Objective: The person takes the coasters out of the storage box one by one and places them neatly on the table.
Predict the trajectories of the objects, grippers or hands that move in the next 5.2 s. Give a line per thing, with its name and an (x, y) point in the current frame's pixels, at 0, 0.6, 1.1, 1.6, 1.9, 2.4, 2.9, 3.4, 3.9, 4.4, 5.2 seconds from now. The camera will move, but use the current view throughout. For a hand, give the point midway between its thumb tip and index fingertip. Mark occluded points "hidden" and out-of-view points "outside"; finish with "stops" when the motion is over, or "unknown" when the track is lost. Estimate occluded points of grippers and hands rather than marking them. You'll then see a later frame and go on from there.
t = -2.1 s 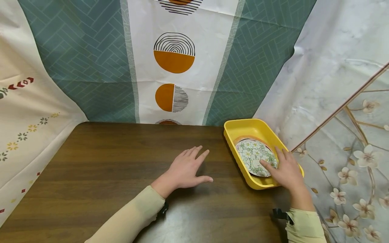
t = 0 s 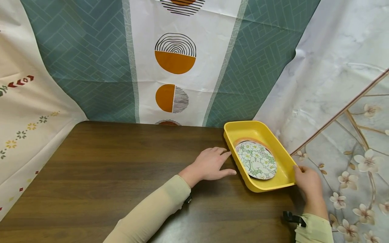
left hand: (232, 162) (235, 162) (242, 158) (250, 157) (253, 156) (251, 156) (247, 161) (246, 162) (244, 157) stops

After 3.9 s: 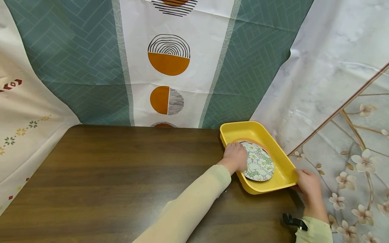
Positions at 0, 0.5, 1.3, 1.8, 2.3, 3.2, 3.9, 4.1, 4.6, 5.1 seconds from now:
green floral round coaster: (257, 161) (257, 162) (258, 162) (258, 164) (258, 165) (255, 158) (249, 150) (246, 150) (238, 147) (227, 145)
left hand: (241, 158) (241, 160) (243, 159) (245, 160) (245, 156) (245, 145) (234, 143) (232, 143) (222, 143) (211, 141)

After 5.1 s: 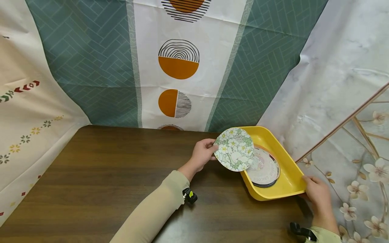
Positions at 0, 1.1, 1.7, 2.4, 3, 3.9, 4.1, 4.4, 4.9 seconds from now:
green floral round coaster: (234, 149) (199, 143) (178, 140) (154, 138) (137, 136) (112, 138) (107, 138) (101, 139) (95, 140)
left hand: (218, 145) (182, 140) (162, 138) (137, 137) (119, 138) (91, 142) (85, 143) (78, 142) (71, 143)

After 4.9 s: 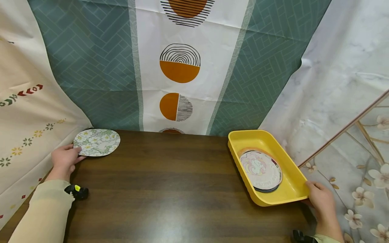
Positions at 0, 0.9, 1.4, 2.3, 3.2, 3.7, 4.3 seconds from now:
left hand: (73, 146) (69, 146) (67, 145) (78, 134) (123, 127) (140, 129) (159, 132)

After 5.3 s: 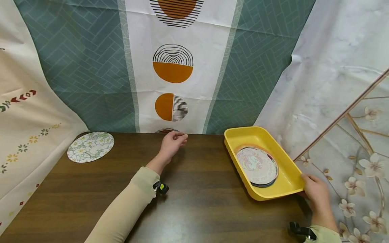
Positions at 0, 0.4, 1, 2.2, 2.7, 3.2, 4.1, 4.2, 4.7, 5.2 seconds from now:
left hand: (184, 135) (195, 136) (208, 140) (230, 148) (237, 151) (245, 155) (250, 163) (250, 164) (248, 166) (248, 166)

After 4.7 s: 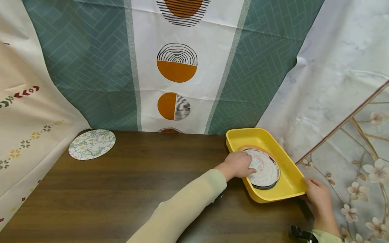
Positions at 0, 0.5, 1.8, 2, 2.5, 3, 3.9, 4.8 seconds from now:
left hand: (250, 168) (250, 168) (250, 166) (249, 167) (247, 166) (247, 159) (249, 164) (253, 164)

